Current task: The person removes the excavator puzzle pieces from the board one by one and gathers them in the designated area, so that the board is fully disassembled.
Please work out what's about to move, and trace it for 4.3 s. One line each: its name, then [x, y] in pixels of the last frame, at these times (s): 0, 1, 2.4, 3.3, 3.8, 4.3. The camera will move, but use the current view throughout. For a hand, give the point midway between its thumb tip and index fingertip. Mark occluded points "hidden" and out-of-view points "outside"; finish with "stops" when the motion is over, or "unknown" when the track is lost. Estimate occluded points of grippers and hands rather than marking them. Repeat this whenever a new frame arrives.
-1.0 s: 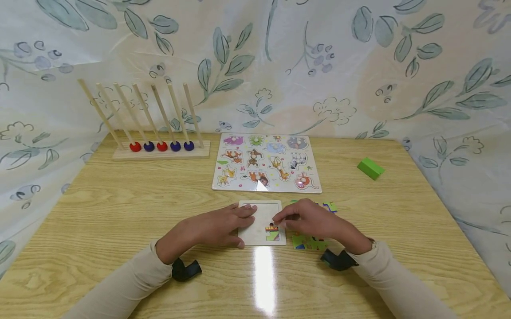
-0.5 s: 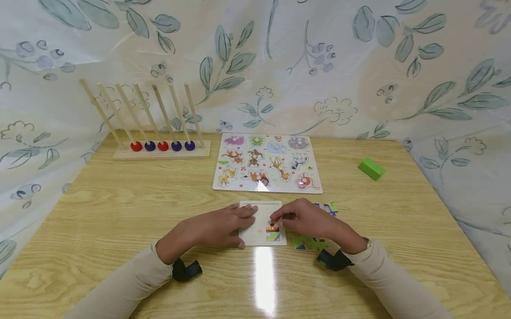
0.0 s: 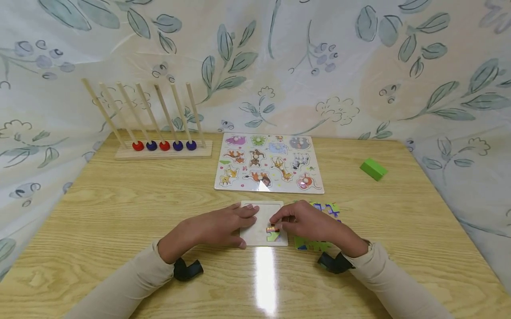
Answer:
green and orange excavator puzzle piece: [273, 233] [274, 233] [286, 231] [303, 233] [316, 236] [333, 239]
right hand: [277, 226] [272, 229] [288, 224] [304, 229] [317, 230] [332, 232]

